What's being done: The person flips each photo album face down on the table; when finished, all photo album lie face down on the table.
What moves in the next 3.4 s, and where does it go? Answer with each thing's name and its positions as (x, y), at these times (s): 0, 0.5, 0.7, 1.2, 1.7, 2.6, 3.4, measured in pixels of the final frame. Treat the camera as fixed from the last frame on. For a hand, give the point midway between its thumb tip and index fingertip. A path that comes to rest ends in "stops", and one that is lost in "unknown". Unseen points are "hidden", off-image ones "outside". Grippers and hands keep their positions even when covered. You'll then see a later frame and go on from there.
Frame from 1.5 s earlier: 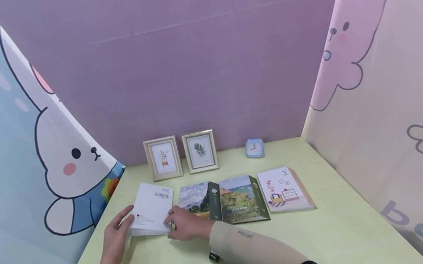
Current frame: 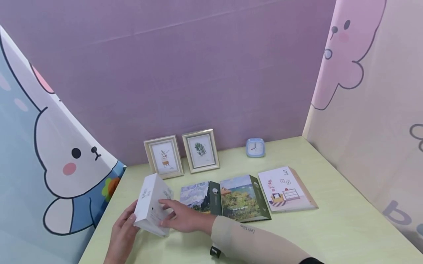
left hand: (135, 205) (138, 206) (143, 208) (151, 210) (152, 213) (153, 216) (151, 216)
right hand: (157, 212) (161, 202) (161, 202) (164, 208) (169, 207) (171, 213) (168, 214)

